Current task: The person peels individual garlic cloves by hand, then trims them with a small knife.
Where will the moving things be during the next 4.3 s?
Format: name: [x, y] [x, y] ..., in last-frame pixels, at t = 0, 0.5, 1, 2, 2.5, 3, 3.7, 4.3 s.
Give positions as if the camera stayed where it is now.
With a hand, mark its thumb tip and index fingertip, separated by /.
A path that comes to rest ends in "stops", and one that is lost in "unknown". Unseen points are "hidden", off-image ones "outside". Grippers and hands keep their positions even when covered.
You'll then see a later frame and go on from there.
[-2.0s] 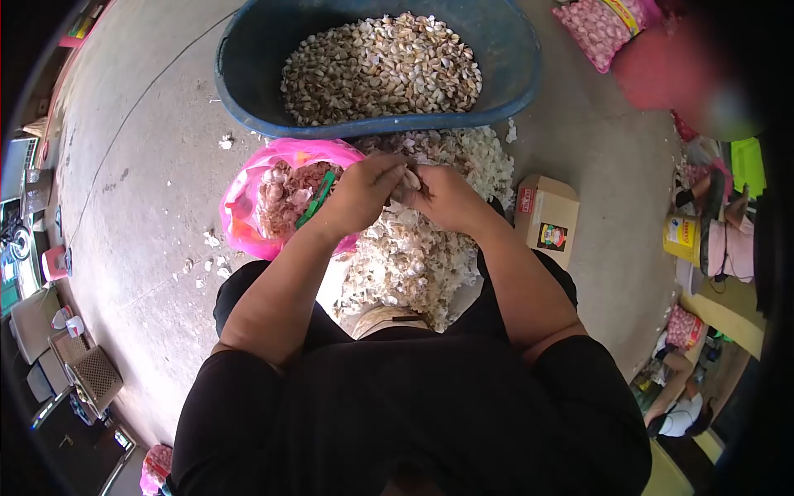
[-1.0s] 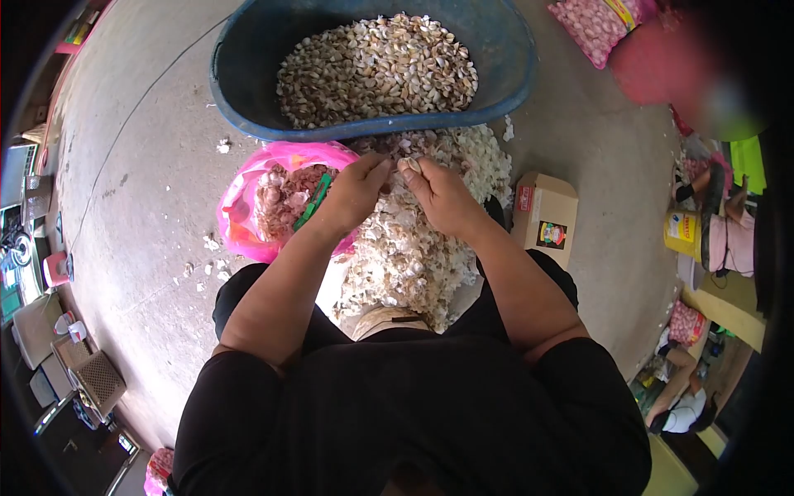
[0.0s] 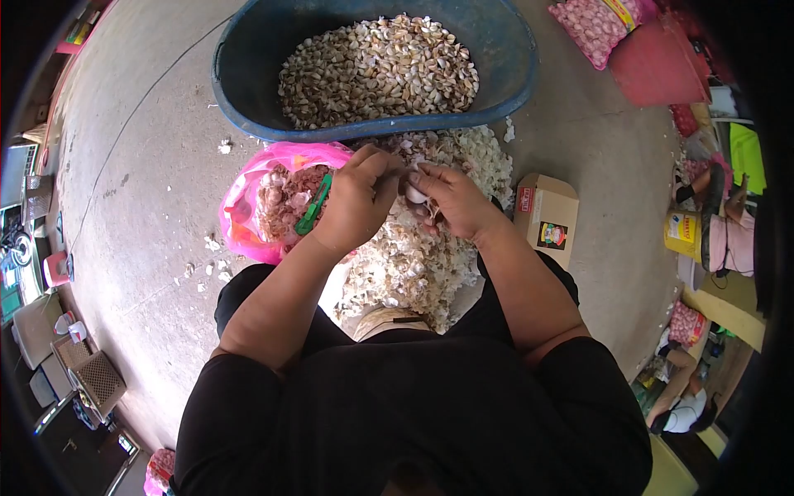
small cluster of garlic cloves: [416, 188] [433, 172] [409, 195] [422, 181] [414, 178] [419, 182] [417, 173] [428, 188]
left hand: [392, 177]/[397, 167] [382, 169]/[394, 160] [393, 169]/[415, 179] [416, 191]/[412, 176] [405, 162]/[410, 166] [403, 166]/[415, 168] [412, 168]/[407, 164] [419, 175]/[412, 188]
right hand: [413, 173]/[408, 189] [429, 156]/[425, 171] [425, 172]/[422, 187] [426, 183]/[423, 180] [413, 176]/[427, 176] [413, 187]/[427, 179] [419, 177]/[415, 191] [422, 196]/[416, 210]

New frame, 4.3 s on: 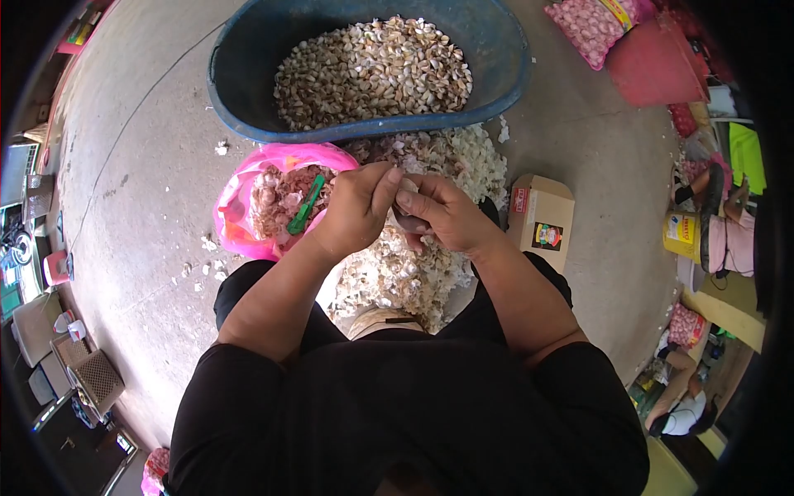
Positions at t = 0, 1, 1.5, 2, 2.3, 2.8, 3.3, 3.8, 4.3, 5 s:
green utility knife: [306, 205] [306, 205] [306, 205] [333, 193] [327, 209] [357, 236] [369, 213] [403, 213] [383, 191] [369, 194]
whole white garlic bulb: hidden hidden hidden hidden hidden [254, 226] [256, 219] [323, 175] [318, 150] [306, 155]
left hand: [398, 173]/[392, 187] [333, 235]/[310, 197] [289, 246]/[296, 233] [305, 185]/[295, 171] [300, 206]/[287, 191] [259, 206]/[267, 214] [232, 191]/[270, 199] [300, 146]/[331, 150] [288, 133]/[319, 128] [273, 138]/[309, 134]
right hand: [400, 194]/[395, 207] [408, 94]/[411, 91] [306, 228]/[312, 212] [325, 195]/[322, 195] [326, 221]/[318, 202] [353, 241]/[356, 241] [376, 246]/[365, 222] [420, 237]/[412, 208] [390, 218]/[387, 192] [372, 217]/[367, 213]

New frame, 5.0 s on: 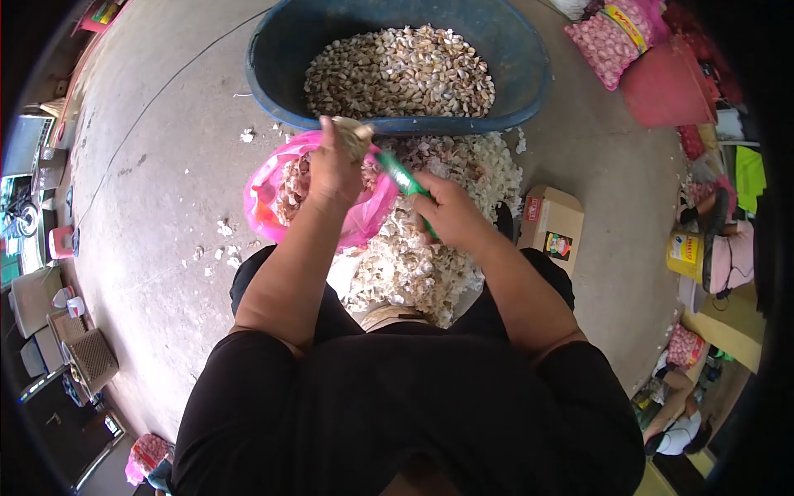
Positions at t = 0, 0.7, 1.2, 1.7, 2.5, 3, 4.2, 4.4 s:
green utility knife: [404, 182] [341, 175] stops
whole white garlic bulb: [351, 139] [391, 150] [421, 169] [435, 170] [436, 172] [440, 175] [447, 178] [448, 178]
left hand: [323, 117]/[354, 120] [394, 136]/[396, 139] [397, 128]/[442, 161] [422, 137]/[436, 152] [423, 145]/[424, 158] [426, 147]/[432, 159] [433, 156]/[434, 167] [434, 152]/[432, 161]
right hand: [412, 200]/[406, 197] [396, 172]/[408, 178] [513, 142]/[509, 162] [449, 166]/[454, 166] [444, 163]/[437, 172] [450, 160]/[443, 170] [465, 155]/[452, 165] [471, 155]/[456, 169]

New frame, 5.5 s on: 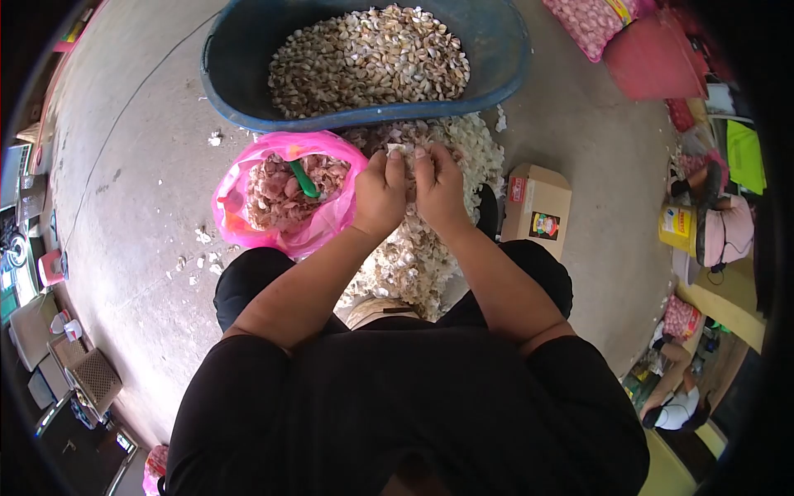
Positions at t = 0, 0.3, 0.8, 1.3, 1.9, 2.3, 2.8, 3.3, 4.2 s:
whole white garlic bulb: [407, 164] [406, 160] [415, 168] [395, 181] [395, 176] [391, 164] [402, 161] [392, 165] [389, 195]
left hand: [396, 155]/[399, 167] [396, 152]/[397, 159] [389, 139]/[406, 163] [392, 150]/[394, 169] [399, 173]/[400, 165] [393, 166]/[396, 150] [398, 164]/[397, 143] [393, 160]/[399, 157] [395, 197]/[391, 192]
right hand: [416, 151]/[417, 156] [419, 152]/[423, 155] [441, 139]/[420, 154] [414, 176]/[413, 171] [410, 169]/[420, 177] [423, 160]/[424, 165] [407, 174]/[411, 176] [420, 166]/[410, 179] [409, 207]/[403, 190]

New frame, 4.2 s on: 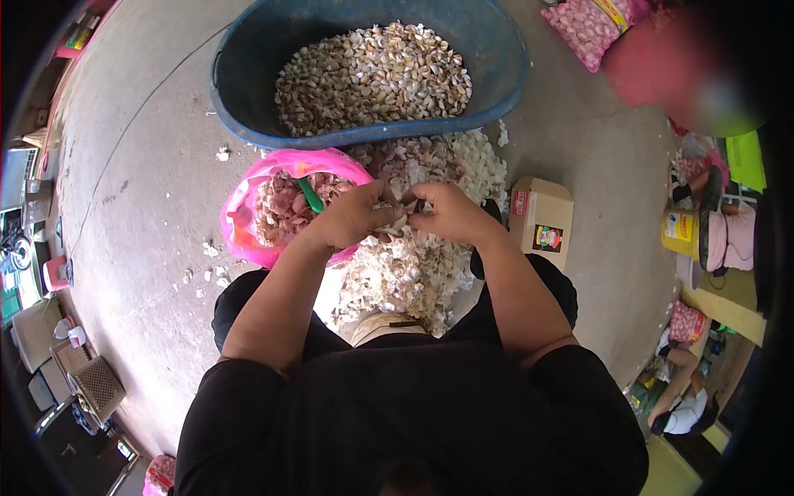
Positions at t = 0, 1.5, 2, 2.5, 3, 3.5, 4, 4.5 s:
whole white garlic bulb: [396, 211] [379, 177] [378, 197] [386, 195] [383, 196] [378, 194] [378, 199] [368, 180]
left hand: [402, 213]/[398, 208] [383, 181]/[382, 166] [389, 212]/[376, 184] [403, 209]/[388, 192] [398, 219]/[393, 200] [385, 212]/[381, 204] [377, 212]/[379, 202] [362, 172]/[372, 160]
right hand: [415, 222]/[409, 206] [391, 167]/[393, 181] [378, 196]/[388, 209] [401, 176]/[396, 200] [404, 165]/[397, 202] [393, 169]/[392, 203] [392, 214]/[396, 208] [383, 177]/[382, 186]

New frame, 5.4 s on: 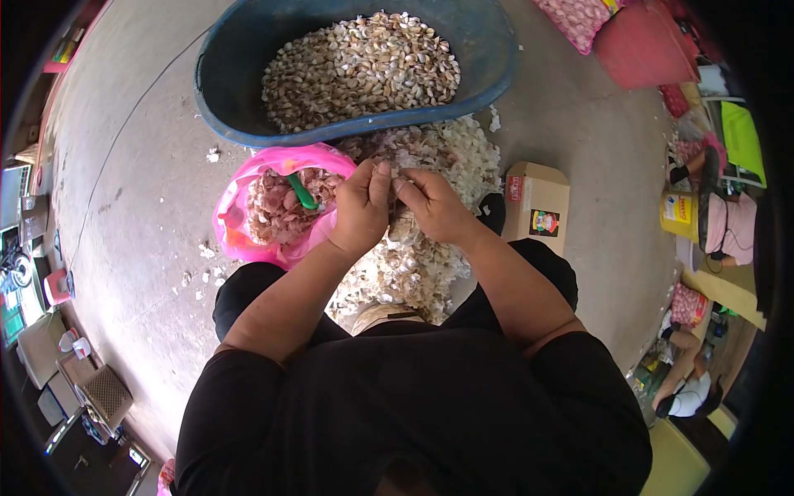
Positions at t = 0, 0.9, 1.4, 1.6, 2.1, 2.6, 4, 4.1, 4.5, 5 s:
whole white garlic bulb: [393, 186] [384, 168] [407, 214] [419, 221] hidden hidden [422, 215] [416, 214] [392, 197] [390, 187]
left hand: [387, 164]/[391, 178] [369, 150]/[388, 177] [384, 201]/[382, 208] [395, 218]/[398, 210] [411, 162]/[406, 152] [418, 169]/[405, 149] [421, 210]/[419, 194] [410, 211]/[409, 200] [385, 199]/[381, 198] [394, 179]/[386, 174]
right hand: [394, 185]/[389, 184] [420, 174]/[416, 184] [414, 220]/[426, 217] [433, 233]/[441, 227] [479, 219]/[488, 214] [472, 214]/[478, 208] [421, 222]/[422, 206] [412, 227]/[412, 204] [403, 215]/[408, 192] [390, 203]/[398, 196]

